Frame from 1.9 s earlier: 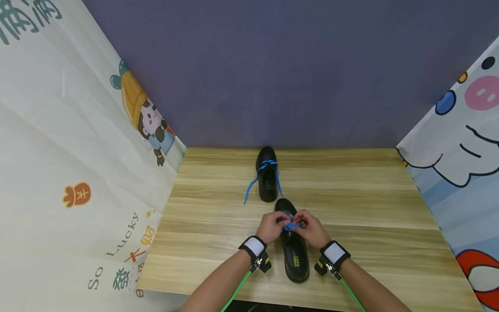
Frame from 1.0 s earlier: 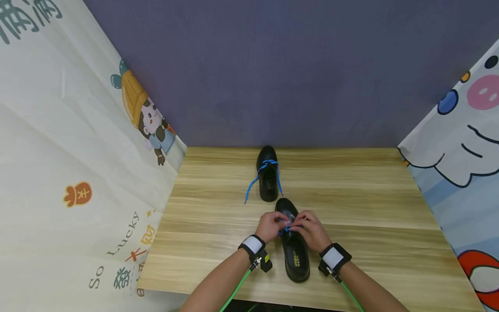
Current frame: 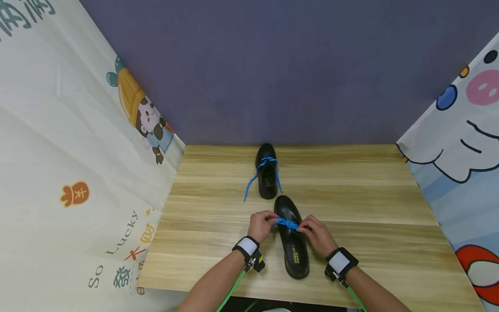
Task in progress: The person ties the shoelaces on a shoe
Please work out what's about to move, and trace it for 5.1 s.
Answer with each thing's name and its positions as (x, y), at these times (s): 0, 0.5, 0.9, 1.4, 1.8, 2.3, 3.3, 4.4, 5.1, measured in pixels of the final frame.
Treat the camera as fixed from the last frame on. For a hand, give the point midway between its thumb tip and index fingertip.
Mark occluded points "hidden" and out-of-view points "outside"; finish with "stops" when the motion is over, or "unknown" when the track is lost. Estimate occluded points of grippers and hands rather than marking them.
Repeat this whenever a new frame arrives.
right hand: (302, 231) (307, 235) (310, 237) (312, 236) (308, 234) (297, 232) (299, 226) stops

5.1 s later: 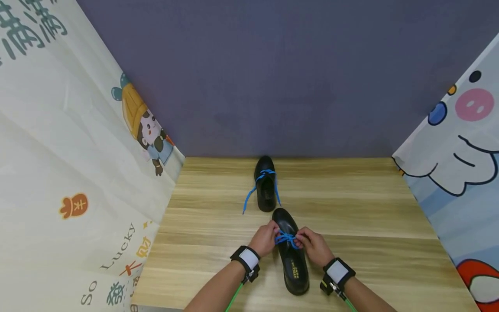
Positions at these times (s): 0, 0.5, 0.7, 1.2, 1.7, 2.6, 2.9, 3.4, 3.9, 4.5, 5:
left hand: (281, 232) (280, 231) (279, 230) (278, 229) (274, 227) (282, 243) (280, 242) stops

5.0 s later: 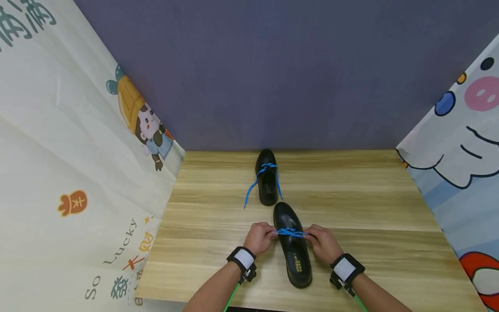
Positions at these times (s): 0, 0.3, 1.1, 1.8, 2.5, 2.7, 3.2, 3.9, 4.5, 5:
black leather shoe: (293, 245) (293, 245) (293, 245) (293, 243) (293, 242) (296, 238) (306, 219) (308, 194) (307, 187) (306, 185)
blue shoelace: (291, 232) (291, 233) (291, 233) (286, 229) (288, 229) (292, 225) (304, 205) (306, 180) (305, 172) (304, 170)
left hand: (279, 235) (279, 235) (282, 234) (274, 229) (269, 229) stops
right hand: (307, 238) (307, 239) (308, 231) (287, 244) (286, 244) (290, 239) (302, 218) (305, 190) (303, 182) (303, 180)

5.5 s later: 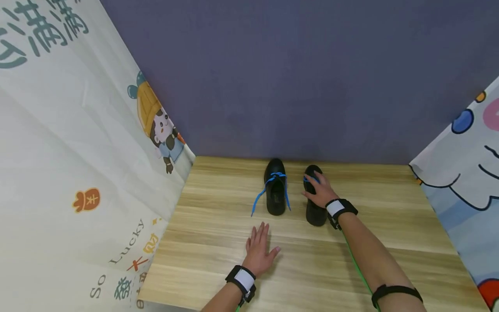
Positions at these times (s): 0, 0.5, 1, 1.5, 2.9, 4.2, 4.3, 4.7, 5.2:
black leather shoe: (275, 186) (275, 186) (273, 185) (274, 184) (275, 192) (287, 235) (288, 237) (286, 242) (287, 242)
blue shoelace: (275, 176) (275, 176) (275, 176) (275, 176) (276, 184) (288, 227) stops
left hand: (275, 238) (269, 236) (265, 235) (268, 216) (288, 204) (302, 260) (303, 263) (286, 239) (278, 236)
right hand: (308, 185) (283, 190) (276, 205) (278, 200) (300, 206) (302, 228) (301, 229) (303, 230) (300, 233)

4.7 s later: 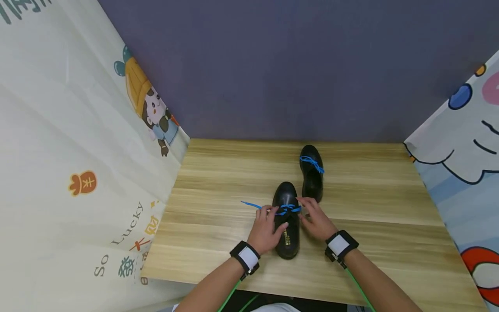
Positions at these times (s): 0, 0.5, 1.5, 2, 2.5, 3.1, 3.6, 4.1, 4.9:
left hand: (286, 217) (277, 215) (277, 216) (274, 216) (270, 216) (274, 219) stops
right hand: (302, 208) (299, 211) (306, 212) (310, 215) (314, 216) (312, 220) (312, 220) (314, 219) (315, 222)

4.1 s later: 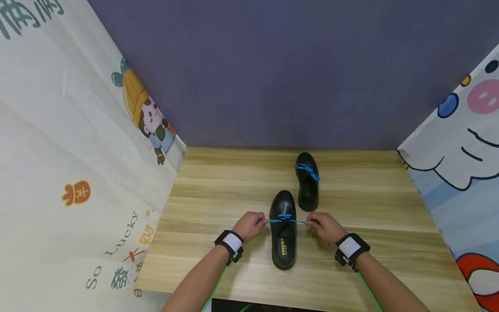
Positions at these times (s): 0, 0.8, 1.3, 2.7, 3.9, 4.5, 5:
left hand: (268, 226) (269, 227) (268, 219) (273, 203) (286, 208) stops
right hand: (310, 226) (311, 229) (313, 219) (303, 205) (290, 204) (287, 212) (288, 210)

